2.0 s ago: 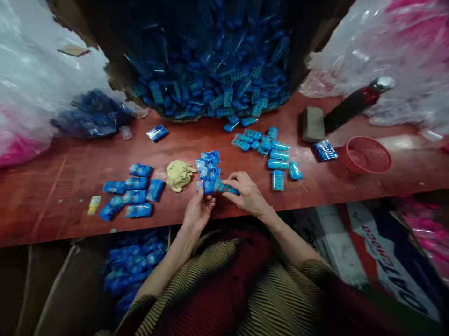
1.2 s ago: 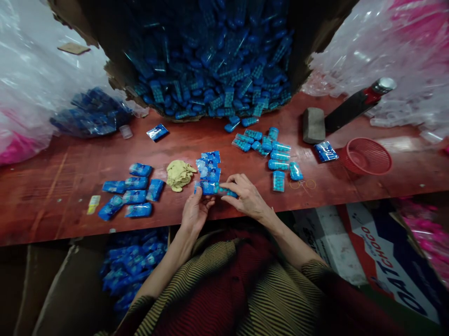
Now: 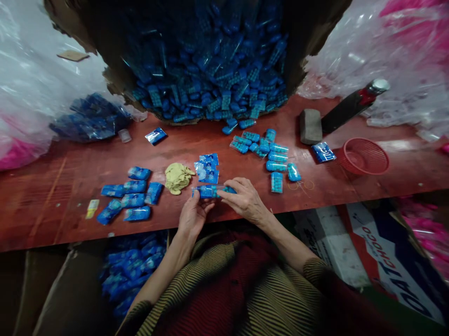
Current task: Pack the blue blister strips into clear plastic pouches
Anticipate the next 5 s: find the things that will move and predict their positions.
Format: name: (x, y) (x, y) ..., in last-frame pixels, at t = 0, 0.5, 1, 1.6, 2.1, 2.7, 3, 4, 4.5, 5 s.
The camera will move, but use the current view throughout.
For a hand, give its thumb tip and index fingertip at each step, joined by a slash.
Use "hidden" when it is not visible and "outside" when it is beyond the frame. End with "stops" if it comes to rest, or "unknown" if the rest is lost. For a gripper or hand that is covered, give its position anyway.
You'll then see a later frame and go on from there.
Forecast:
blue blister pack: (224, 190) (223, 192) (223, 194) (216, 198) (214, 201) (216, 201) (217, 201) (137, 175) stops
blue printed plastic sleeve: (206, 191) (207, 192) (204, 193) (200, 192) (202, 193) (209, 195) (211, 195) (137, 175) stops
left hand: (199, 187)/(204, 191) (198, 188)/(203, 192) (200, 189)/(203, 191) (208, 190)/(206, 191) (210, 192)/(209, 191) (215, 197)/(220, 193) (219, 196)/(223, 189) (169, 185)/(168, 181) (188, 185)/(182, 176) (205, 183)/(203, 183)
right hand: (224, 199)/(216, 194) (223, 200)/(216, 194) (223, 202)/(217, 194) (213, 205)/(208, 202) (216, 204)/(215, 186) (218, 212)/(212, 179) (219, 210)/(213, 179) (185, 187)/(182, 169) (211, 177)/(211, 177) (211, 180)/(212, 183)

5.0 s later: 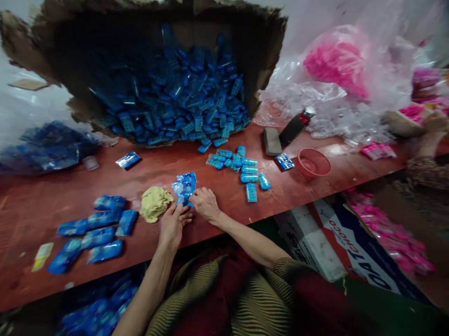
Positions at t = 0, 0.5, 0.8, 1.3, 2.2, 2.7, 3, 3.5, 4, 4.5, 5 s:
blue blister pack: (251, 192) (251, 192) (251, 192) (251, 192) (251, 192) (251, 192) (251, 192) (251, 192) (231, 196) (218, 195) (195, 216)
blue printed plastic sleeve: (187, 202) (180, 209) (185, 209) (185, 206) (196, 209) (196, 211) (195, 211) (194, 211) (189, 215) (185, 219) (186, 220)
left hand: (185, 204)/(184, 204) (189, 208)/(186, 207) (189, 208)/(187, 207) (186, 202)/(188, 205) (197, 211)/(194, 209) (196, 212)/(194, 210) (196, 210)/(192, 209) (194, 209)/(192, 211) (185, 212)/(188, 217) (177, 216)/(182, 223) (179, 218)/(185, 222)
right hand: (191, 200)/(193, 203) (185, 212)/(187, 213) (189, 211)/(188, 210) (187, 203)/(191, 206) (209, 198)/(211, 195) (229, 178)/(232, 170) (265, 191)/(261, 188) (237, 172)/(238, 164) (226, 192)/(230, 185) (214, 200)/(215, 191) (202, 213)/(202, 198)

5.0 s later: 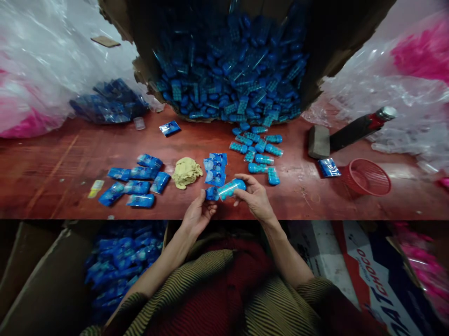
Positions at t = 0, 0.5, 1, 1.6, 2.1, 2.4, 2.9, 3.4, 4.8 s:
blue blister pack: (231, 189) (230, 189) (228, 192) (219, 196) (219, 196) (220, 199) (227, 197) (230, 198) (229, 193)
blue printed plastic sleeve: (211, 194) (211, 193) (211, 192) (208, 188) (210, 188) (214, 187) (224, 187) stops
left hand: (205, 190)/(210, 196) (204, 188)/(209, 195) (203, 188)/(206, 192) (208, 186)/(209, 190) (212, 192)/(214, 192) (214, 195)/(219, 190) (222, 200)/(226, 193) (228, 201)/(230, 193) (227, 196)/(226, 192)
right hand: (233, 190)/(234, 177) (229, 194)/(232, 181) (228, 197)/(232, 185) (223, 204)/(219, 191) (223, 203)/(223, 184) (222, 213)/(219, 182) (227, 212)/(221, 179) (231, 212)/(220, 184) (224, 205)/(220, 186)

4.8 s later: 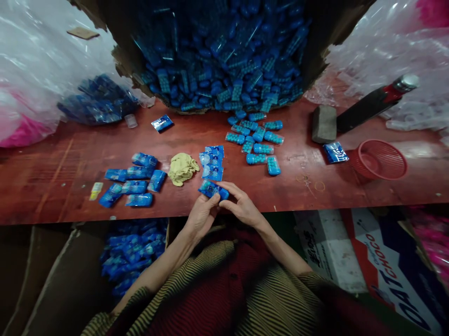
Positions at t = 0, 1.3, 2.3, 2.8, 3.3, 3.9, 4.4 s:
blue blister pack: (217, 191) (210, 195) (104, 152) stops
blue printed plastic sleeve: (210, 189) (205, 192) (104, 152) stops
blue printed plastic sleeve: hidden hidden hidden hidden (209, 174) (205, 185) (211, 181)
left hand: (221, 192)/(221, 187) (212, 195)/(217, 190) (148, 178)/(148, 173) (188, 169)/(182, 159) (208, 177)/(205, 176) (207, 182)/(204, 185) (210, 175)/(210, 176)
right hand: (219, 201)/(214, 181) (216, 203)/(207, 189) (171, 182)/(169, 159) (205, 174)/(201, 165) (216, 177)/(212, 172) (216, 168)/(214, 171) (214, 172)/(212, 176)

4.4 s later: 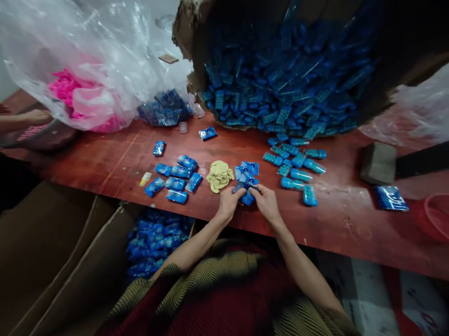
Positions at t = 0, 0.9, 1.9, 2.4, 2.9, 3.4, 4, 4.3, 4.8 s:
blue blister pack: (292, 184) (292, 184) (291, 181) (276, 183) (265, 196) (262, 198) (247, 199) stops
blue printed plastic sleeve: (245, 194) (245, 191) (247, 195) (246, 193) (246, 196) (243, 195) (233, 187) (241, 189) (241, 188)
left hand: (247, 189)/(244, 189) (246, 189)/(243, 192) (247, 188)/(243, 192) (243, 190)/(242, 197) (245, 191)/(242, 195) (241, 190)/(236, 194) (246, 189)/(241, 187) (253, 195)/(254, 192) (254, 197)/(255, 191)
right hand: (250, 187)/(246, 190) (249, 191)/(247, 191) (275, 186)/(275, 178) (285, 177)/(281, 170) (276, 192)/(272, 184) (270, 201)/(271, 191) (251, 206)/(255, 197) (254, 201)/(258, 198) (256, 208)/(259, 182)

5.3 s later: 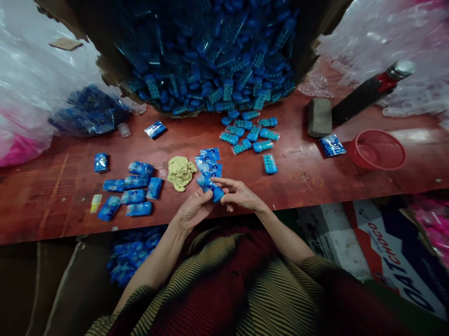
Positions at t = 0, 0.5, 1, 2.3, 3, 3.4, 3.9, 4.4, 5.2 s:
blue blister pack: (214, 190) (212, 189) (150, 184) (122, 174) stops
blue blister pack: (269, 163) (269, 163) (269, 163) (269, 163) (269, 163) (269, 163) (264, 163) (259, 163) (228, 188)
blue printed plastic sleeve: (206, 183) (206, 186) (150, 184) (122, 174) stops
left hand: (215, 191)/(219, 185) (216, 192)/(223, 190) (136, 187)/(158, 182) (183, 174)/(176, 165) (205, 181)/(206, 180) (207, 177)/(206, 179) (205, 178)/(205, 183) (203, 182)/(206, 185) (204, 181)/(208, 181)
right hand: (220, 202)/(208, 179) (218, 197)/(211, 179) (211, 190)/(207, 182) (211, 180)/(209, 175) (208, 181)/(207, 176) (210, 177)/(211, 184) (244, 162)/(250, 156) (255, 169)/(251, 161) (224, 192)/(217, 187)

